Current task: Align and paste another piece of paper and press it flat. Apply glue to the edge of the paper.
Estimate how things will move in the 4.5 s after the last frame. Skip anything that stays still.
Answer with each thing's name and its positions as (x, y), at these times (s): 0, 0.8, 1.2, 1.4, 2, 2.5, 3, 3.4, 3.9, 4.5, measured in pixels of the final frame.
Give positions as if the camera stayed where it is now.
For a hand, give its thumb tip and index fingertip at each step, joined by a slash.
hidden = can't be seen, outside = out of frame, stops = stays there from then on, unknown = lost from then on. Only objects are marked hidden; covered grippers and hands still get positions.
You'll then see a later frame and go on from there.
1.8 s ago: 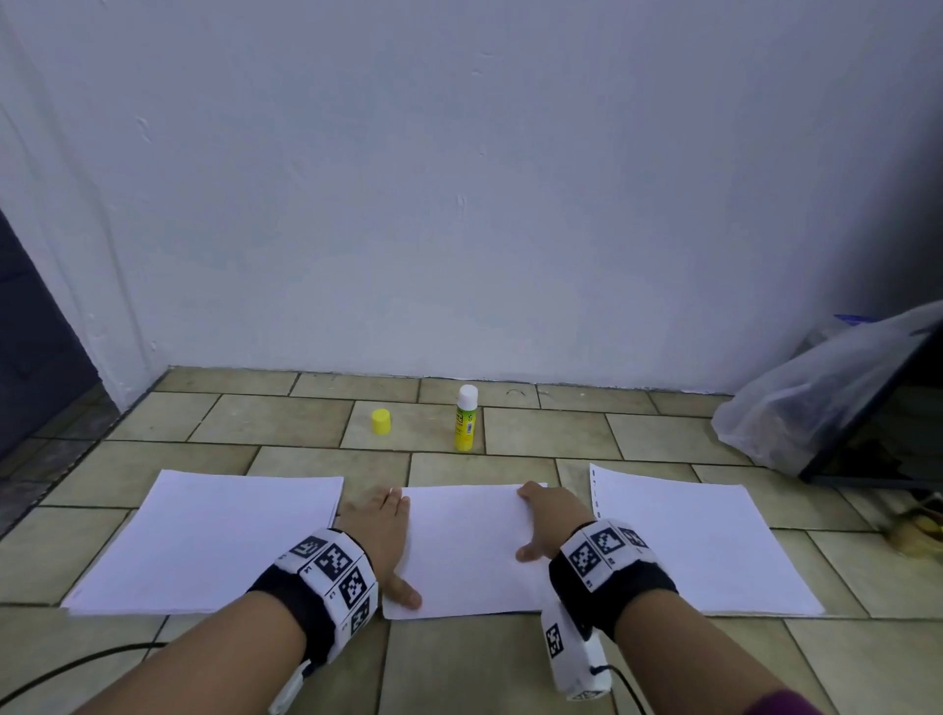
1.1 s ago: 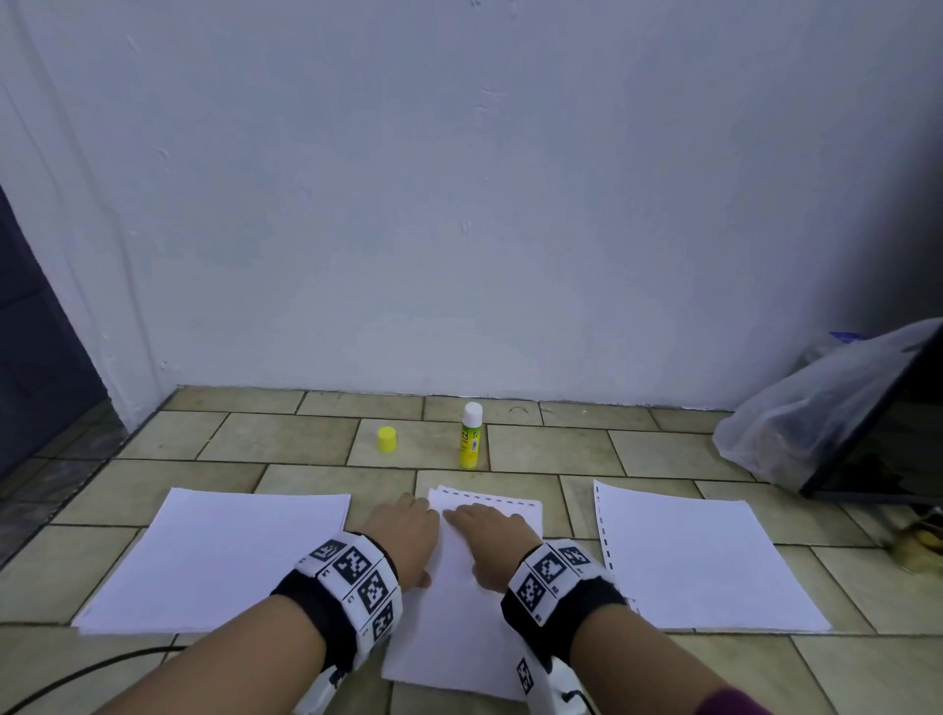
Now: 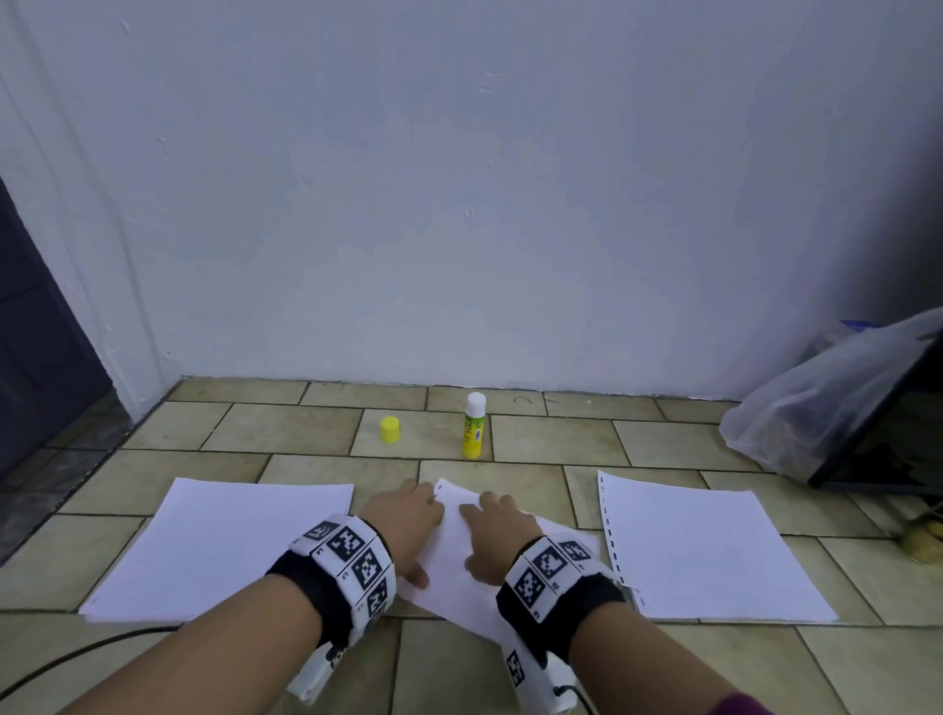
white perforated paper sheet: (486, 557) (489, 547) (489, 548) (486, 549) (492, 544) (497, 540) (614, 416) (577, 410) (560, 432) (564, 433)
left hand: (429, 574)/(433, 510) (415, 588)/(420, 490) (394, 607)/(419, 487) (397, 602)/(408, 486) (395, 602)/(405, 484) (400, 601)/(409, 484) (395, 606)/(406, 484) (396, 528)/(405, 485) (390, 528)/(396, 483) (393, 561)/(397, 489)
right hand: (475, 554)/(468, 514) (546, 553)/(533, 492) (556, 600)/(533, 494) (551, 597)/(536, 490) (548, 559)/(548, 458) (575, 581)/(556, 541) (686, 471)/(668, 433) (638, 431)/(615, 409) (595, 475)/(600, 457) (614, 470)/(620, 427)

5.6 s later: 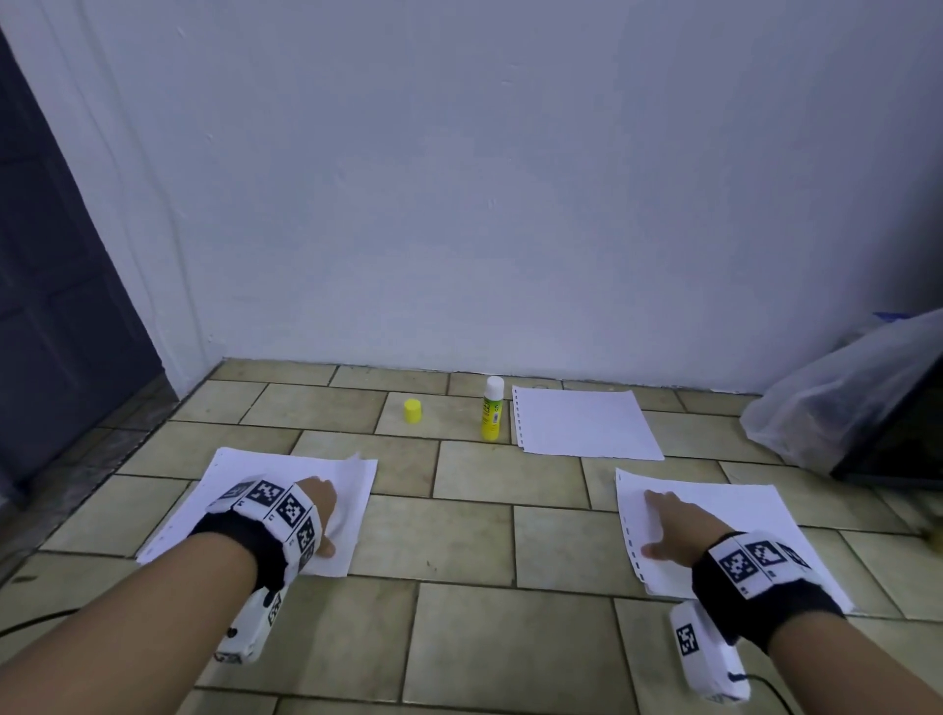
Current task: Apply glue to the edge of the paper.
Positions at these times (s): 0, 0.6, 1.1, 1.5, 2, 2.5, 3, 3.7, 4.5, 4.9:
white perforated paper sheet: (262, 507) (441, 502) (465, 532) (463, 535) (465, 532) (468, 535) (470, 539) (479, 540) (491, 538) (494, 539)
white perforated paper sheet: (722, 534) (719, 528) (718, 521) (702, 499) stops
yellow glue stick: (492, 408) (492, 408) (492, 408) (492, 408) (493, 409) (561, 416) (529, 438) (583, 499) (514, 440) (531, 463)
left hand: (328, 540)/(322, 494) (499, 523)/(494, 533) (468, 535)/(516, 508) (456, 567)/(509, 508) (468, 580)/(504, 512) (476, 567)/(511, 498) (483, 565)/(512, 496) (488, 564)/(514, 513) (491, 545)/(481, 481) (489, 547)/(488, 482)
right hand: (633, 533)/(649, 481) (635, 545)/(646, 505) (644, 528)/(644, 513) (583, 471)/(593, 474) (493, 412)/(499, 402) (547, 429)/(558, 403) (526, 449)/(527, 424) (578, 523)/(577, 489) (509, 442)/(511, 430) (524, 464)/(523, 450)

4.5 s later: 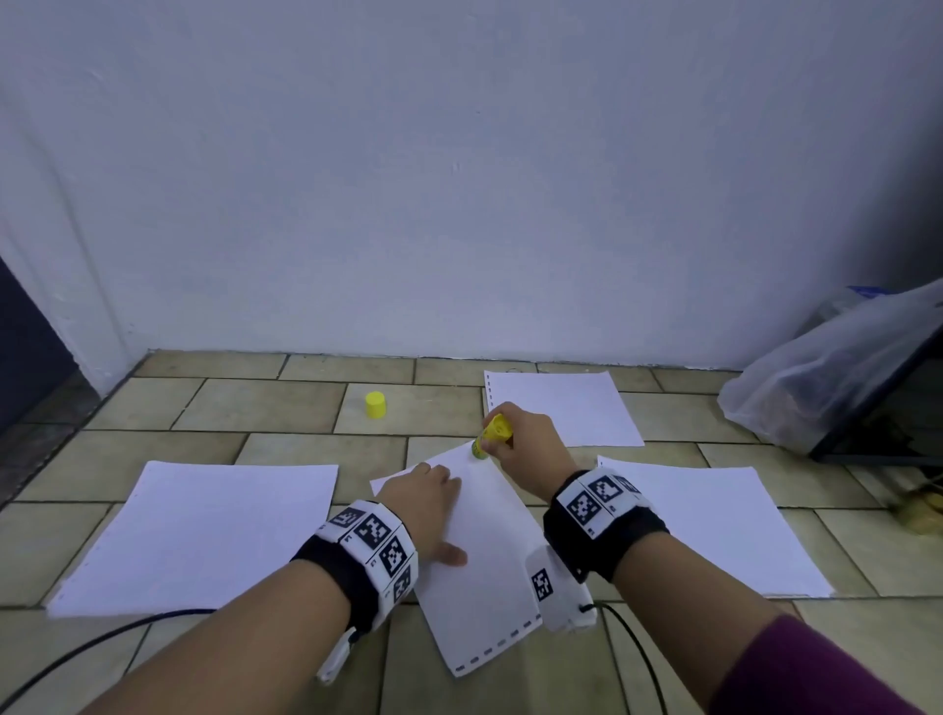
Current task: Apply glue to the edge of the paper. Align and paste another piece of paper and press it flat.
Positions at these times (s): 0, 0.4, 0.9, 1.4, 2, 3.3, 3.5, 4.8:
white perforated paper sheet: (469, 545) (483, 555) (497, 581) (498, 581) (472, 562) (477, 574) (470, 572) (501, 549)
yellow glue stick: (491, 436) (510, 462) (573, 541) (571, 457) (518, 441) (515, 448) (489, 439) (510, 404)
left hand: (469, 553)/(455, 481) (467, 556)/(463, 482) (441, 536)/(481, 490) (463, 567)/(488, 514) (461, 558)/(476, 501) (455, 550)/(455, 492) (455, 554)/(453, 491) (430, 545)/(429, 478)
right hand: (485, 439)/(486, 425) (502, 465)/(500, 448) (561, 547)/(555, 521) (565, 441)/(577, 441) (508, 437)/(518, 422) (505, 449)/(510, 434) (478, 442)/(482, 426) (512, 399)/(499, 406)

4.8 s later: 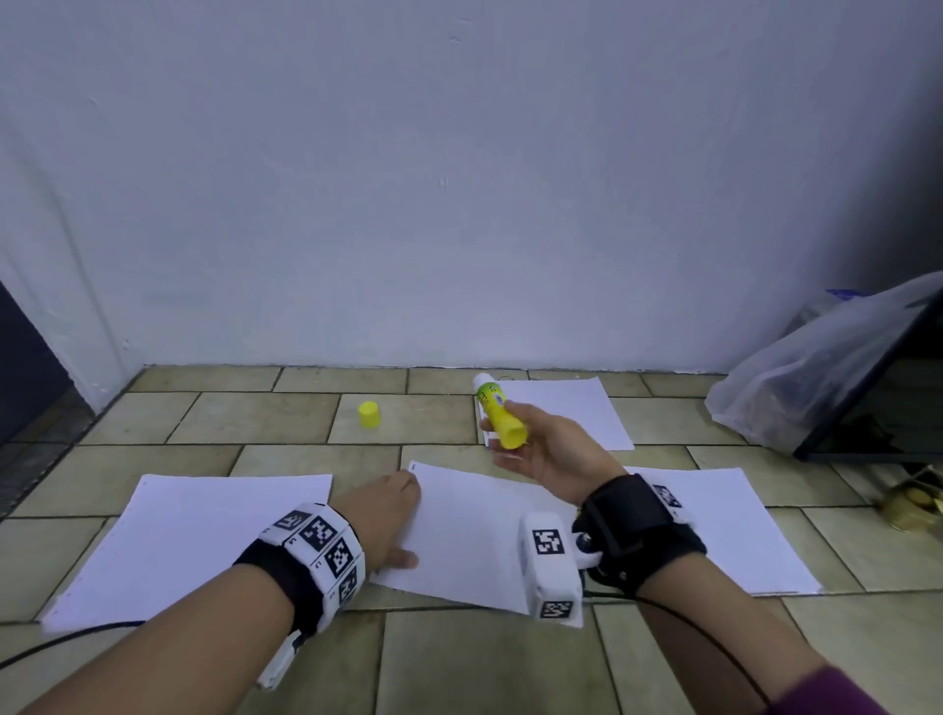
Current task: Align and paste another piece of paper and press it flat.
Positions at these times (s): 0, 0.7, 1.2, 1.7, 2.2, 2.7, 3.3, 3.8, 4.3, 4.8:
white perforated paper sheet: (479, 540) (435, 501) (483, 509) (492, 541) (492, 541) (492, 541) hidden hidden hidden hidden
white perforated paper sheet: (712, 525) (712, 525) (712, 525) (698, 529) (695, 517) (561, 521) (495, 526) stops
yellow glue stick: (498, 410) (441, 408) stops
left hand: (424, 552)/(423, 485) (437, 565)/(421, 487) (441, 563)/(426, 483) (440, 566)/(426, 488) (421, 561)/(429, 479) (415, 574)/(424, 486) stops
right hand: (501, 405)/(488, 412) (438, 413)/(447, 397) (539, 438)/(546, 401) (625, 563)/(639, 494) (656, 490)/(655, 495) (513, 497)/(518, 475) (418, 554)/(429, 488) (421, 556)/(430, 493) (424, 566)/(439, 498) (426, 553)/(433, 481)

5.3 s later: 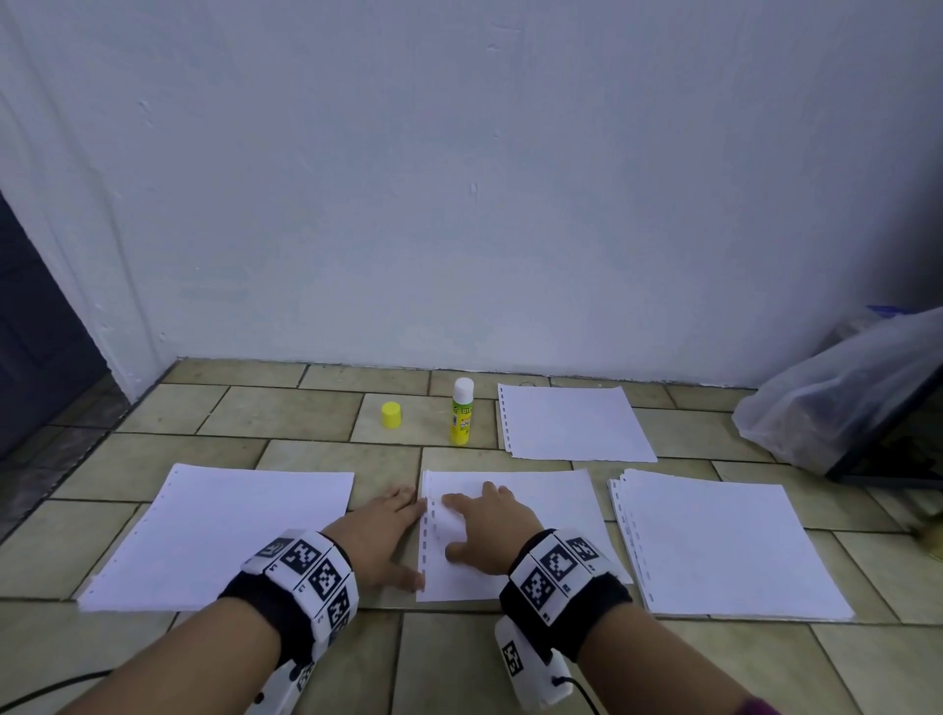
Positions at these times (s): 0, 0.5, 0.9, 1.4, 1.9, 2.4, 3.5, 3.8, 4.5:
right hand: (446, 547)/(447, 494) (441, 548)/(446, 498) (441, 548)/(444, 498) (443, 539)/(450, 499) (444, 546)/(451, 498) (443, 551)/(451, 498) (452, 531)/(451, 490) (451, 545)/(452, 490) (442, 547)/(454, 475)

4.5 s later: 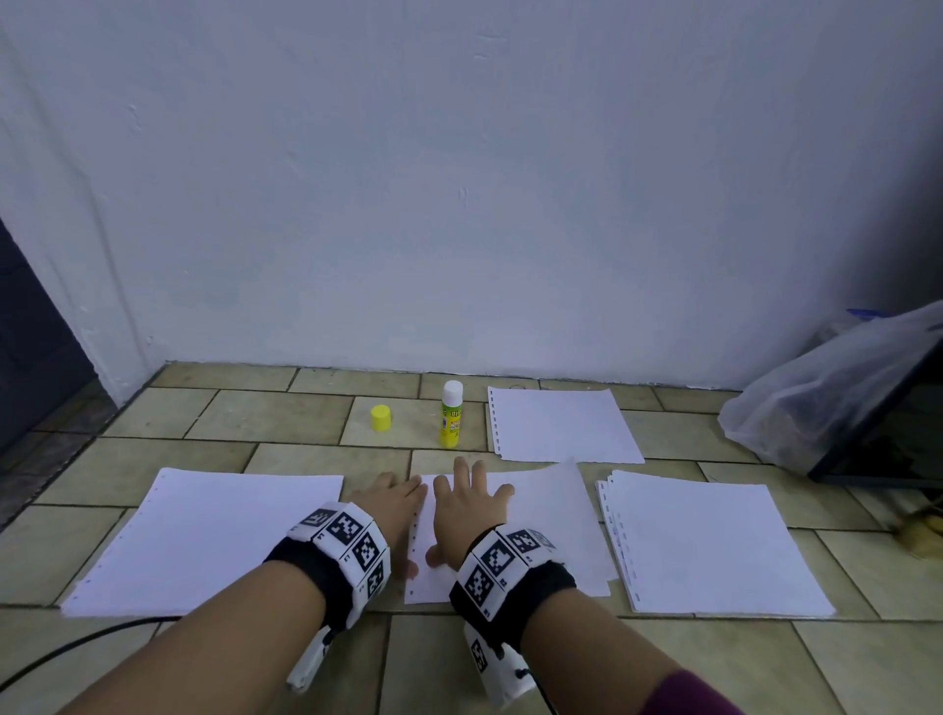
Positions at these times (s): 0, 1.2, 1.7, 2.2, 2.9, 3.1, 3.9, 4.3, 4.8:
white perforated paper sheet: (505, 532) (503, 545) (486, 575) (488, 569) (486, 573) (492, 576) (484, 546) (483, 549) (479, 559)
left hand: (415, 564)/(424, 478) (418, 579)/(419, 496) (452, 578)/(452, 510) (442, 586)/(430, 476) (438, 564)/(418, 493) (432, 551)/(398, 523) (425, 599)/(407, 486) (424, 599)/(407, 489) (425, 598)/(409, 497)
right hand: (431, 549)/(443, 478) (498, 551)/(544, 479) (452, 575)/(451, 503) (439, 563)/(424, 482) (498, 538)/(508, 492) (491, 530)/(483, 477) (442, 547)/(429, 482) (496, 531)/(517, 470) (502, 539)/(514, 492)

